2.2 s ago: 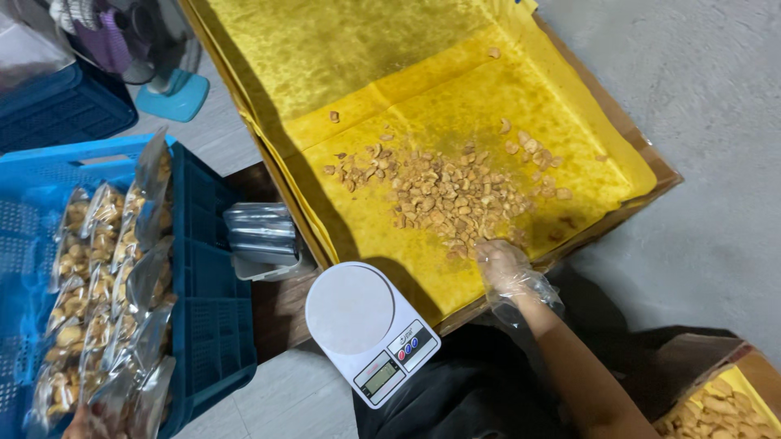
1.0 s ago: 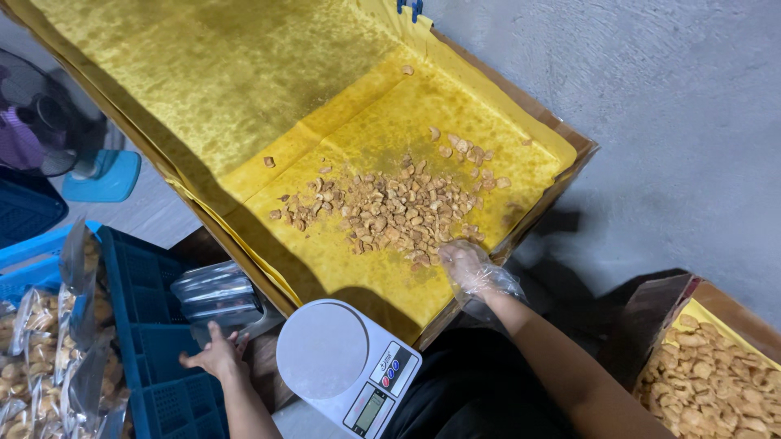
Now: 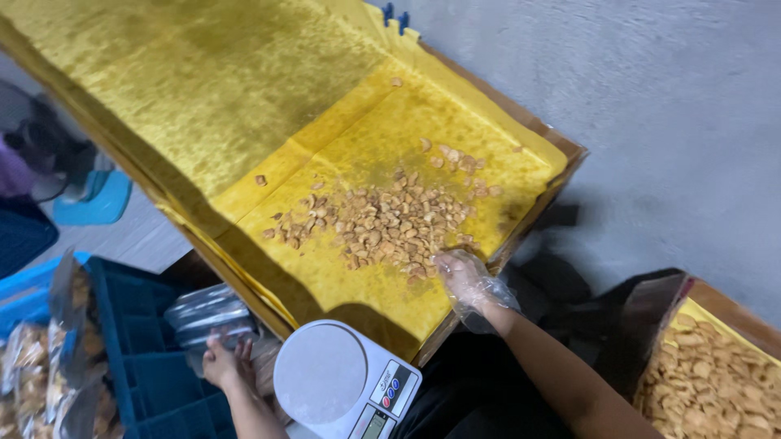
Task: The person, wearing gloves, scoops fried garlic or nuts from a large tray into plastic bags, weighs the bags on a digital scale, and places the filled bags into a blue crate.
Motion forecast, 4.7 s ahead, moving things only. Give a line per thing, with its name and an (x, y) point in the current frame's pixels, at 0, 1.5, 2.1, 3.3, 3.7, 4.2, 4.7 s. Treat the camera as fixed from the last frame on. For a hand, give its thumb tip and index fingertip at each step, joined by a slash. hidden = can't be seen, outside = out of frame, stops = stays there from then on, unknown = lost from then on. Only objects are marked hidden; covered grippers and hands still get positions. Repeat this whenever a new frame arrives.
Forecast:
clear and silver zip pouch: (220, 348) (351, 189) (377, 196) (388, 167) (385, 177) (363, 165) (360, 142)
left hand: (205, 331)/(210, 335) (357, 215)/(355, 216) (373, 232)/(384, 223) (367, 210)/(343, 165) (325, 190)/(320, 181) (331, 183)/(335, 184) (298, 191)/(306, 193)
right hand: (440, 267)/(435, 261) (362, 211)/(357, 197) (389, 222)/(385, 226) (415, 189)/(407, 167) (445, 173)/(437, 170) (401, 146)/(390, 141) (396, 94)/(386, 102)

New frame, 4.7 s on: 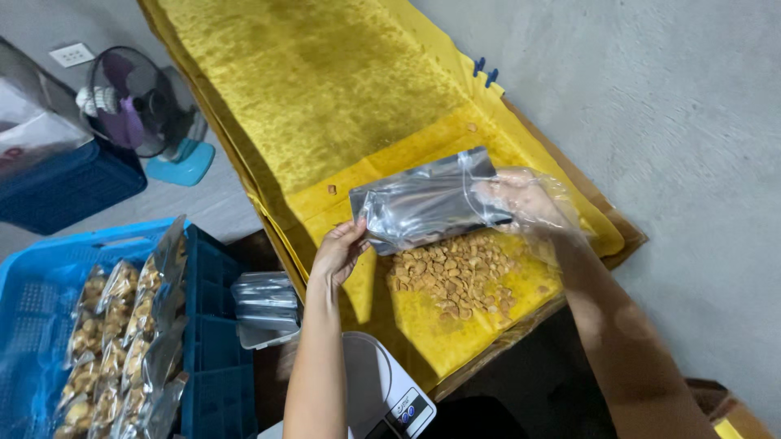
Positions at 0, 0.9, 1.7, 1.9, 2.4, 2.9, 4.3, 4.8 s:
clear and silver zip pouch: (427, 201) (476, 203) (533, 228) (529, 228) (467, 235) (442, 247) (433, 255) (415, 285)
left hand: (360, 221)/(367, 225) (467, 222)/(480, 193) (535, 231)/(561, 205) (528, 232)/(551, 206) (447, 253)/(468, 213) (428, 265)/(436, 226) (429, 271)/(411, 240) (410, 302)/(393, 272)
right hand: (472, 181)/(461, 182) (492, 202)/(471, 191) (499, 192)/(496, 176) (498, 190)/(497, 174) (523, 198)/(534, 179) (482, 229)/(482, 205) (506, 230)/(496, 223) (499, 292)/(489, 262)

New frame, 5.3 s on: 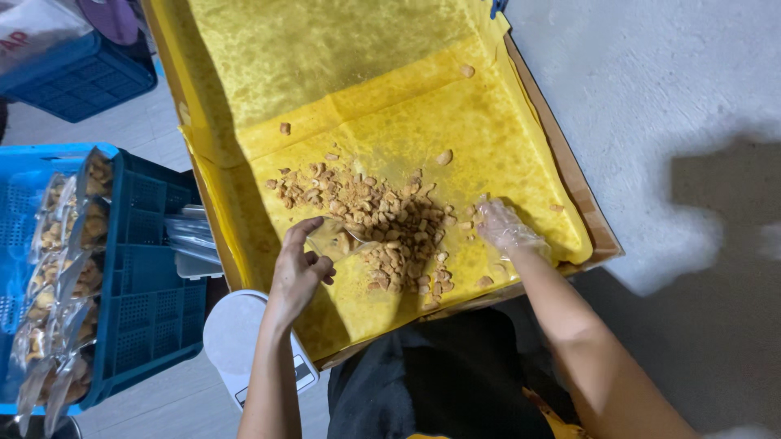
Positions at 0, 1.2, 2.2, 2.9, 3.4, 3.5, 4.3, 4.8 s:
clear and silver zip pouch: (340, 239) (378, 205) (306, 280) (313, 258) (377, 212) (379, 206) (332, 237) (321, 243)
left hand: (325, 258)/(318, 221) (385, 219)/(366, 182) (296, 299)/(294, 264) (308, 282)/(304, 239) (380, 225)/(360, 186) (388, 218)/(364, 181) (330, 248)/(326, 219) (312, 258)/(309, 227)
right hand: (476, 227)/(477, 199) (391, 167)/(380, 162) (384, 231)/(356, 222) (393, 186)/(376, 184) (399, 141)/(377, 149) (391, 153)/(384, 154) (417, 264)/(412, 254) (409, 257)/(412, 249)

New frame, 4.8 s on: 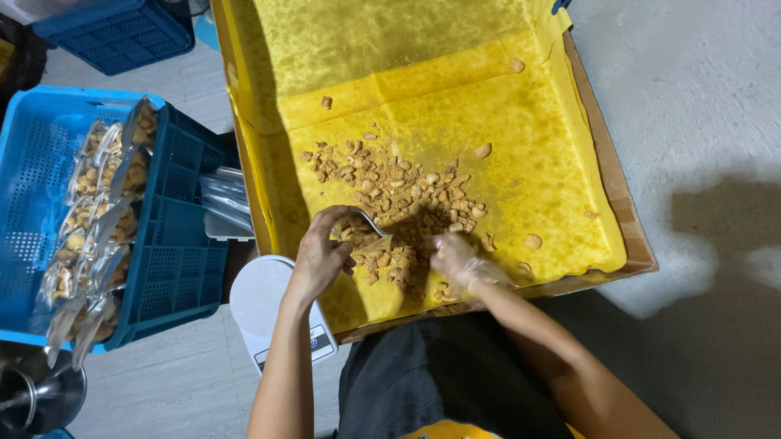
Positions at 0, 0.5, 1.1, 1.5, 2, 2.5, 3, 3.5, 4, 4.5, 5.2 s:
clear and silver zip pouch: (359, 230) (423, 216) (389, 222) (338, 213) (336, 226) (374, 220) (402, 216) (302, 244) (178, 314) stops
left hand: (348, 244)/(348, 212) (420, 230)/(422, 191) (373, 233)/(382, 193) (336, 220)/(330, 185) (329, 235)/(324, 201) (371, 234)/(370, 195) (382, 228)/(391, 197) (282, 270)/(286, 231) (139, 343)/(121, 312) (78, 435)/(63, 427) outside
right hand: (436, 255)/(440, 248) (500, 145)/(454, 143) (490, 144)/(479, 135) (376, 247)/(358, 236) (355, 275)/(338, 258) (424, 189)/(416, 179) (466, 159)/(455, 150) (393, 189)/(389, 180) (373, 193)/(367, 188) (372, 220)/(360, 215) (335, 230)/(325, 218)

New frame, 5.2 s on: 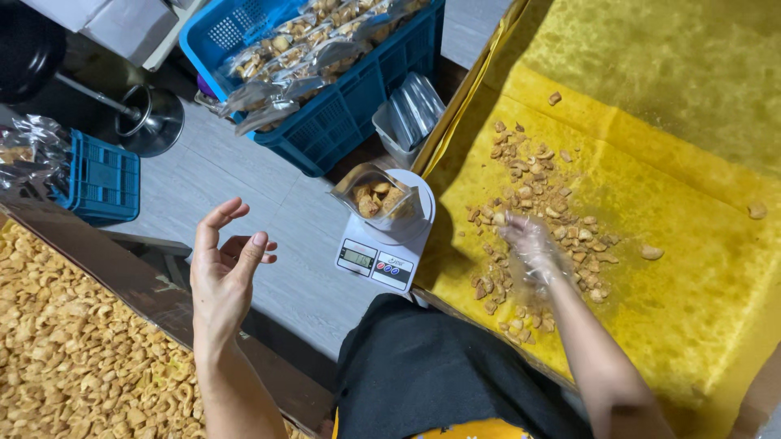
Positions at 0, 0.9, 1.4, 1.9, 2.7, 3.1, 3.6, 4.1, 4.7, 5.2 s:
clear and silver zip pouch: (377, 198) (377, 198) (456, 166) (566, 174) (519, 104) (408, 172) (423, 192) (510, 196) (585, 224) (608, 237)
left hand: (261, 234)/(236, 201) (352, 248)/(332, 194) (428, 117)/(409, 124) (579, 144)/(573, 112) (550, 168)/(484, 92) (438, 214)/(393, 154) (448, 225)/(417, 178) (515, 240)/(494, 157) (589, 283)/(560, 199) (648, 225)/(634, 212)
right hand: (497, 227)/(496, 211) (510, 195)/(505, 180) (501, 241)/(493, 231) (588, 239)/(564, 209) (630, 192)/(617, 183) (536, 224)/(528, 221) (526, 215)/(520, 217) (589, 202)/(592, 169) (602, 294)/(576, 257) (603, 285)/(580, 246)

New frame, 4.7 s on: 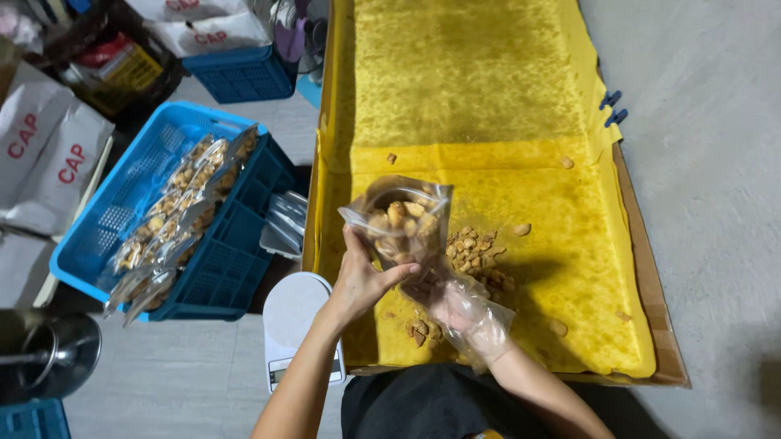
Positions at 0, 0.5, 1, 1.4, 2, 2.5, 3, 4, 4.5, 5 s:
clear and silver zip pouch: (402, 227) (404, 229) (403, 321) (395, 330) (392, 325) (369, 316) (262, 291) (174, 250) (160, 255) (160, 255)
left hand: (418, 268)/(367, 220) (388, 211)/(378, 207) (389, 268)/(372, 268) (359, 282)/(358, 230) (380, 271)/(376, 256) (309, 279)/(286, 285) (207, 291)/(225, 252) (163, 246)/(136, 216) (255, 208)/(259, 227) (267, 222)/(266, 228)
right hand: (442, 270)/(416, 254) (432, 263)/(408, 244) (410, 245)/(400, 231) (412, 244)/(396, 240) (425, 266)/(392, 245) (371, 247)/(366, 237) (250, 252)/(234, 245) (181, 218)/(154, 219) (288, 186)/(282, 175) (367, 213)/(362, 203)

